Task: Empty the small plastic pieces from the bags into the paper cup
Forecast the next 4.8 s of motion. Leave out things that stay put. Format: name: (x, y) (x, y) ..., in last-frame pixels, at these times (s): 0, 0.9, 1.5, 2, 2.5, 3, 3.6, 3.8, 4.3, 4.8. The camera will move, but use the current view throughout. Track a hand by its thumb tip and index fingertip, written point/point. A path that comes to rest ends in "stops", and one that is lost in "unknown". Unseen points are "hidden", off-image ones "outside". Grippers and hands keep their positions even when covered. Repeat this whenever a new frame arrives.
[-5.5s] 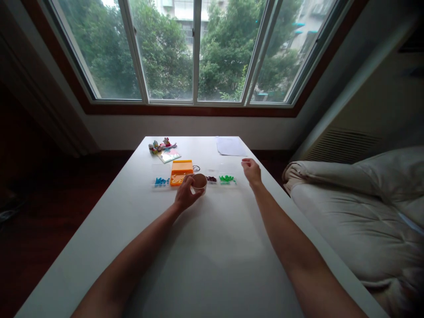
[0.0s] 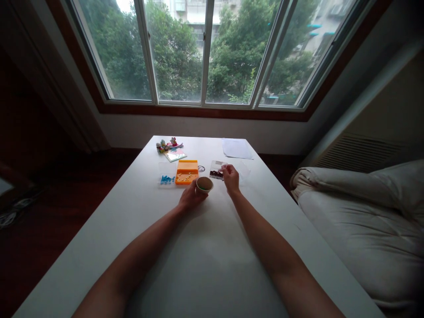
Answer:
orange plastic case: (187, 172) (187, 172) (187, 172) (187, 172) (187, 172) (189, 172) (196, 165) (199, 160) (219, 161) (224, 160)
small clear plastic case: (217, 170) (199, 180) (199, 182) (215, 172) (219, 178) (218, 179) (218, 179) (218, 179) hidden hidden
left hand: (206, 196)/(201, 181) (207, 194)/(204, 189) (207, 193)/(205, 188) (207, 195)/(202, 181) (193, 180)/(193, 174) (188, 186)/(189, 183) (192, 178)/(194, 178) (195, 176)/(196, 176) (207, 186)/(205, 175) (210, 196)/(202, 175)
right hand: (224, 167)/(222, 168) (205, 179)/(198, 176) (205, 181)/(200, 176) (221, 169)/(218, 167) (223, 174)/(224, 171) (226, 174)/(223, 172) (223, 172)/(219, 170) (222, 167)/(219, 167) (230, 158)/(227, 159) (234, 157)/(232, 159)

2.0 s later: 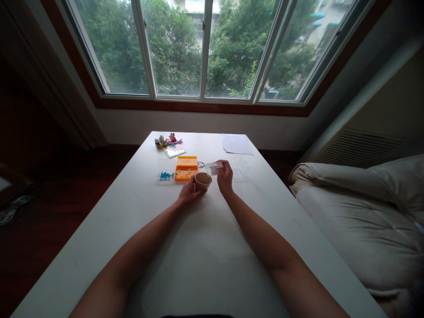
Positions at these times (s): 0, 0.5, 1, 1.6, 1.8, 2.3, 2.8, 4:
orange plastic case: (186, 169) (186, 169) (187, 168) (195, 161) (197, 156) (217, 156) (222, 156) (218, 160)
small clear plastic case: (213, 168) (218, 174) stops
left hand: (205, 191)/(201, 177) (191, 177)/(191, 171) (187, 182)/(187, 180) (190, 175)/(192, 174) (193, 172)/(194, 172) (205, 182)/(203, 171) (209, 193)/(200, 171) (210, 197)/(206, 178)
right hand: (220, 165)/(216, 163) (222, 170)/(223, 167) (225, 170)/(222, 168) (222, 167)/(218, 166) (220, 162)/(218, 163) (229, 154)/(226, 155) (233, 153)/(230, 154) (227, 157)/(228, 163)

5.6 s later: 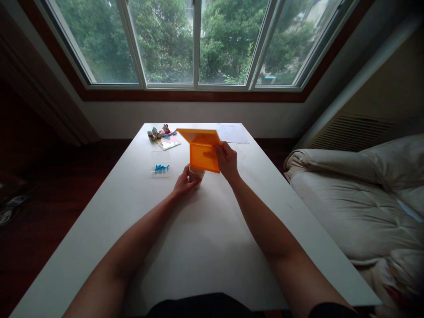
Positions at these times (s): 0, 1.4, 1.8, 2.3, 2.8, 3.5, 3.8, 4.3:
brown paper cup: (196, 176) (175, 179) (175, 179) (175, 179) (175, 179) (185, 177) (191, 175) (194, 180)
orange plastic case: (202, 148) (194, 164) stops
clear plastic case: (161, 166) hidden (163, 166) (163, 162) (186, 150) (198, 156) (195, 163) (190, 169)
left hand: (199, 180)/(193, 163) (163, 162)/(167, 164) (165, 168)/(166, 166) (160, 169)/(160, 168) (178, 160)/(178, 158) (186, 170)/(185, 159) (195, 180)/(193, 165) (200, 179)/(199, 169)
right hand: (218, 147)/(215, 150) (205, 163)/(204, 158) (199, 167)/(201, 158) (202, 168)/(200, 164) (200, 155)/(199, 151) (209, 147)/(204, 154) (203, 152)/(205, 162) (194, 167)/(196, 168)

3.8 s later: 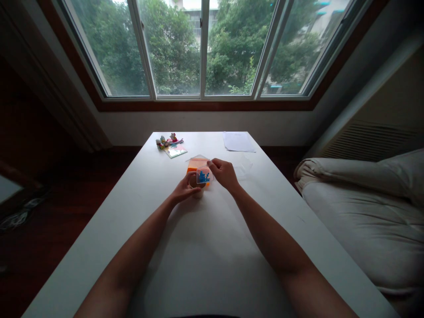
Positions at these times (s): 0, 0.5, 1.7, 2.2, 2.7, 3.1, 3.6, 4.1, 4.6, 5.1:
orange plastic case: (197, 170) (197, 170) (197, 170) (199, 169) (193, 169) (183, 169) (176, 169) (166, 171) (157, 168) (154, 168)
clear plastic case: (242, 169) (242, 169) (242, 169) (242, 169) (238, 168) (232, 166) (203, 165) (187, 168) (181, 171) (173, 170)
clear plastic case: (201, 172) (197, 178) (205, 169) (200, 169) (192, 169) (182, 169) (176, 168) (166, 171) (156, 168) (153, 168)
left hand: (201, 189)/(199, 174) (206, 188)/(205, 178) (190, 179)/(192, 174) (192, 182)/(192, 179) (187, 180)/(183, 179) (177, 177)/(172, 177) (170, 177)/(166, 177) (160, 181)/(155, 181) (150, 177)/(146, 176) (143, 176)/(143, 176)
right hand: (209, 161)/(211, 171) (201, 176)/(203, 177) (211, 166)/(211, 171) (211, 167)/(210, 166) (231, 170)/(234, 168) (225, 172)/(227, 171) (208, 165)/(207, 167) (186, 170)/(188, 172) (183, 172)/(185, 174) (175, 168)/(175, 171)

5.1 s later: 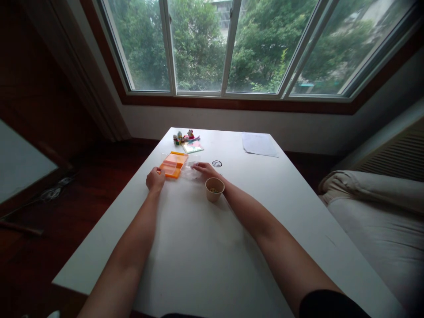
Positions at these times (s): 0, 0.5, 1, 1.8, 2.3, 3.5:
brown paper cup: (214, 189) (214, 189) (214, 189) (212, 191) (207, 189) (201, 161)
orange plastic case: (173, 164) (171, 164) (171, 164) (168, 165) (164, 165) (169, 161)
clear plastic case: (192, 169) (190, 166) (191, 165) (187, 167) (184, 166) (187, 163)
clear plastic case: (172, 164) (170, 164) (170, 164) (167, 165) (163, 165) (168, 161)
left hand: (162, 171)/(162, 171) (183, 175)/(181, 169) (184, 177)/(185, 171) (183, 177)/(179, 174) (178, 175)/(175, 173) (184, 172)/(181, 168)
right hand: (194, 167)/(193, 170) (198, 165)/(198, 164) (198, 169)/(199, 168) (219, 194)/(214, 182) (207, 199)/(206, 178) (216, 176)/(215, 170)

